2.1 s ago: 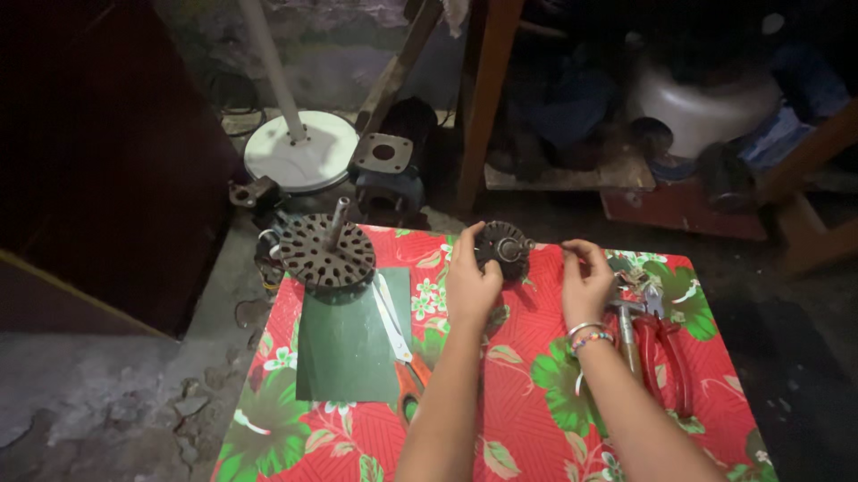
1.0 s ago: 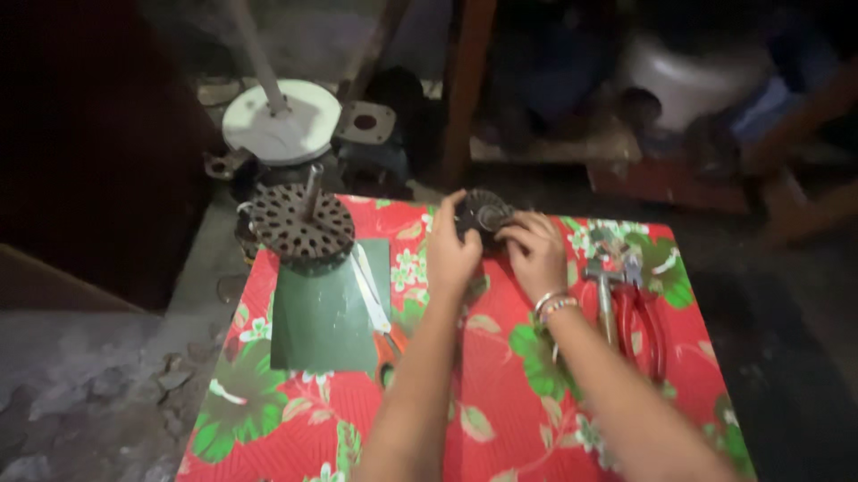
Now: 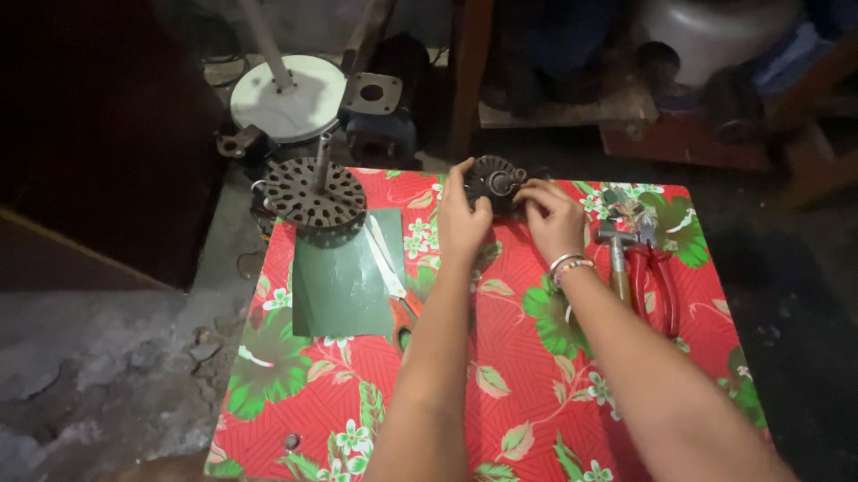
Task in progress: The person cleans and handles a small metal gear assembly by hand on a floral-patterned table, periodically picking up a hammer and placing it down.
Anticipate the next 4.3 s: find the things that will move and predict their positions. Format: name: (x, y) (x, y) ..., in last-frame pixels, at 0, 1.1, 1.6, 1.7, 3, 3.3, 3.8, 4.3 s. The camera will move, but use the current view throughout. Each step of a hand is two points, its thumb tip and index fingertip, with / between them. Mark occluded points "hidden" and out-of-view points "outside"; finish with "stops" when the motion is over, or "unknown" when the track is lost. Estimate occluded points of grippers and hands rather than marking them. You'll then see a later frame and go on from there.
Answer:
left hand: (479, 200)/(467, 162) (479, 203)/(470, 168) (479, 206)/(466, 170) (479, 208)/(465, 169) (480, 209)/(462, 181) (481, 213)/(458, 184) (488, 218)/(458, 187) (485, 221)/(457, 184)
right hand: (531, 203)/(522, 197) (518, 228)/(504, 216) (519, 224)/(510, 213) (517, 226)/(508, 218) (527, 225)/(524, 215) (514, 235)/(508, 224) stops

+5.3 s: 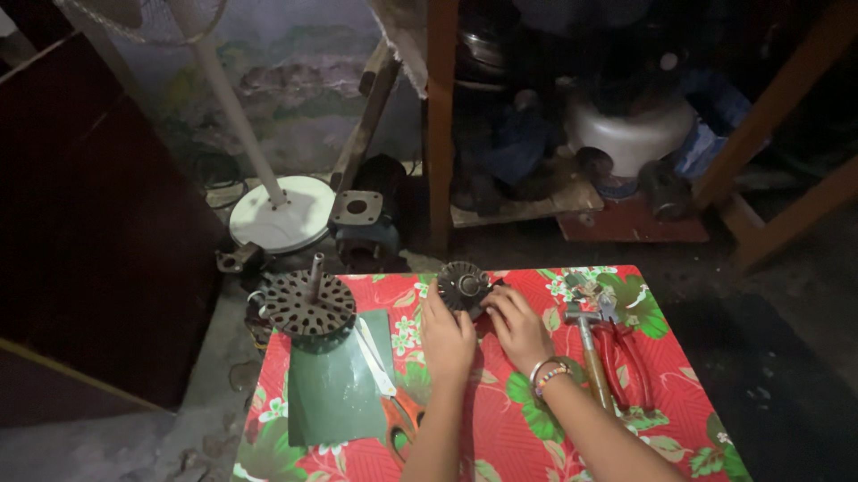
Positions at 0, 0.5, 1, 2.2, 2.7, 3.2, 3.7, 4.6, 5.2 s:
right hand: (493, 311)/(487, 302) (486, 316)/(482, 306) (496, 321)/(484, 310) (502, 324)/(484, 316) (505, 310)/(502, 293) (513, 299)/(506, 293) (485, 319)/(480, 310) (486, 323)/(481, 315) (490, 316)/(483, 308)

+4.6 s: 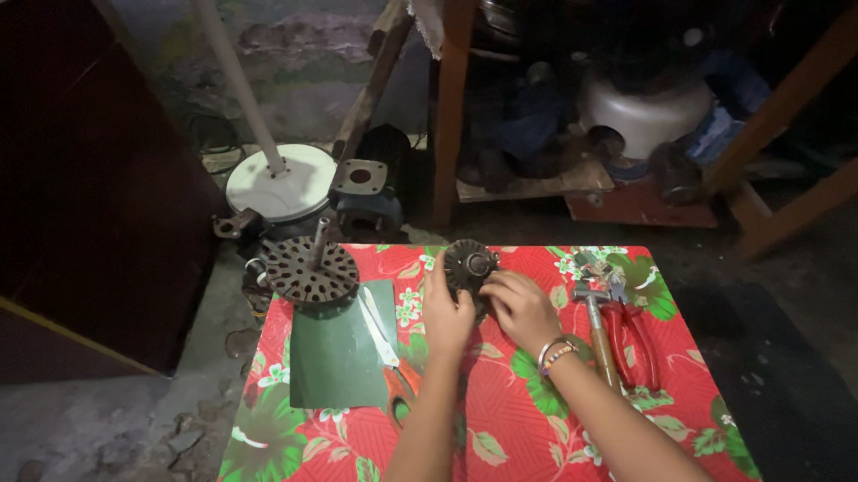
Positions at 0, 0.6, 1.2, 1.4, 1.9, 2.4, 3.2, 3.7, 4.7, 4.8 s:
right hand: (493, 296)/(488, 289) (497, 290)/(491, 282) (499, 285)/(491, 281) stops

